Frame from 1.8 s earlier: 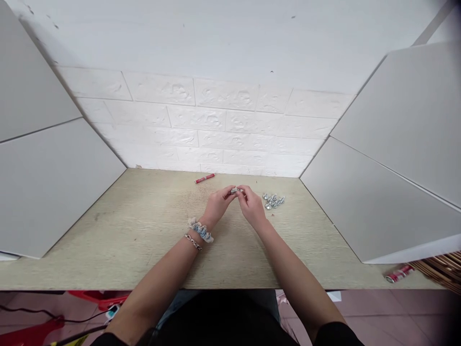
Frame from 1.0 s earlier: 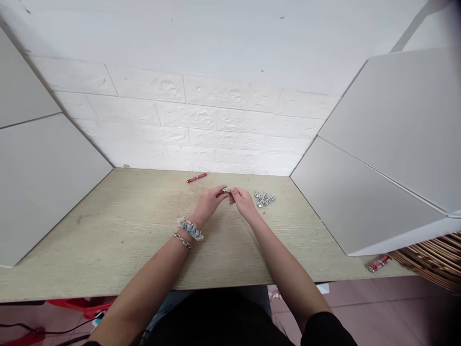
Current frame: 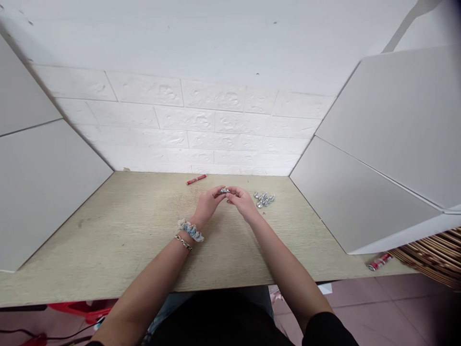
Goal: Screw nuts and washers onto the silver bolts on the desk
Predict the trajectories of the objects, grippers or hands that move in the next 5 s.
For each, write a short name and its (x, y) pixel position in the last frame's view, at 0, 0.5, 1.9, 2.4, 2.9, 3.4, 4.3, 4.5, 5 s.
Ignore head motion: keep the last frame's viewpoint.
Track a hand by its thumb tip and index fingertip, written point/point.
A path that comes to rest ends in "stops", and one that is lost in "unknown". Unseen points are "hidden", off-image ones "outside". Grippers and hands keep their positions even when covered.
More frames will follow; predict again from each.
left hand: (226, 194)/(226, 189) (225, 195)/(224, 188) (226, 195)/(227, 192) (227, 195)/(226, 191) (225, 191)/(220, 200) stops
right hand: (226, 194)/(226, 191) (225, 194)/(226, 191) (226, 193)/(224, 193) (227, 192)/(225, 192) (225, 194)/(223, 194) (225, 195)/(224, 194) (228, 193)/(226, 202) (225, 196)/(225, 192) (226, 195)/(223, 198)

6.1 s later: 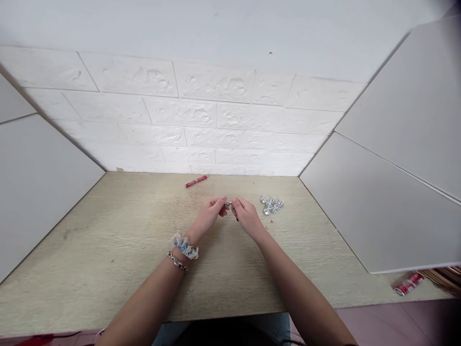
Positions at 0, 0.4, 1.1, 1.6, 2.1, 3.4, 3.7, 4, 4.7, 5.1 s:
left hand: (228, 197)/(227, 210) (234, 206)/(233, 203) (234, 205)/(233, 203) (235, 205)/(236, 204) (234, 205)/(234, 203) (236, 205)/(235, 202) (236, 207)/(237, 204) (235, 204)/(238, 206) (195, 191)/(198, 188) (170, 190)/(172, 188)
right hand: (233, 199)/(233, 211) (234, 197)/(235, 210) (235, 196)/(234, 210) (237, 195)/(236, 210) (237, 195)/(235, 207) (235, 200)/(235, 207) (234, 197)/(235, 210) (234, 200)/(235, 211) (228, 208)/(231, 215) (236, 202)/(236, 209)

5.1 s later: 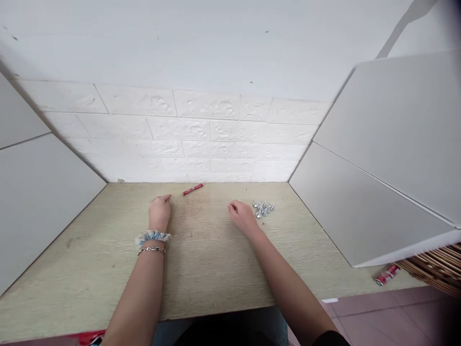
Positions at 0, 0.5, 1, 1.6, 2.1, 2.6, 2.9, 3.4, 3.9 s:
left hand: (168, 198)/(170, 196) (167, 203)/(162, 197) (173, 201)/(157, 195) (213, 203)/(204, 185) (225, 207)/(226, 198) (227, 209)/(230, 204) (227, 213)/(231, 205) (227, 210)/(230, 205) (225, 208)/(227, 201)
right hand: (230, 206)/(230, 213) (253, 198)/(250, 198) (256, 203)/(253, 202) (254, 199)/(252, 201) (230, 200)/(231, 199) (227, 200)/(228, 206) (230, 199)/(230, 213) (229, 203)/(226, 212) (228, 204)/(229, 201)

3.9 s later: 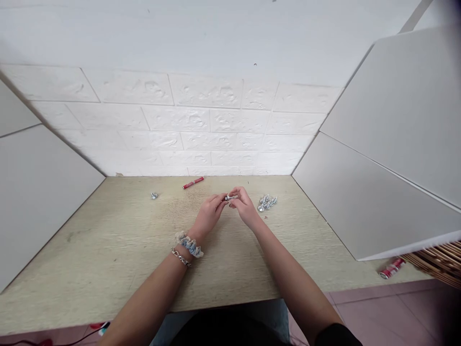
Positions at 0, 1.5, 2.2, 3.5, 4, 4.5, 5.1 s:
silver bolt with nut and washer: (230, 198) (226, 199) (226, 197) (225, 198) (221, 193) (221, 194) (227, 196)

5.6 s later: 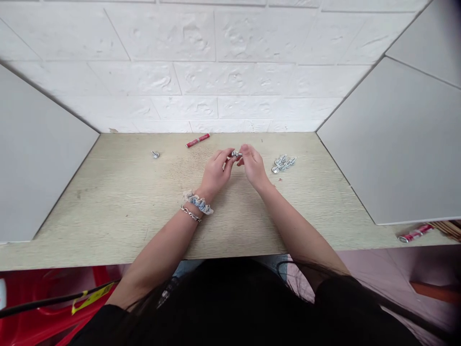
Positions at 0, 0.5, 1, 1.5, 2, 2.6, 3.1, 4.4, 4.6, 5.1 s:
right hand: (242, 144)/(239, 157) (239, 146)/(236, 153) (235, 147)/(235, 160) (239, 145)/(239, 163) (235, 148)/(238, 152) (238, 144)/(241, 162) (234, 149)/(237, 148) (242, 144)/(237, 161) stops

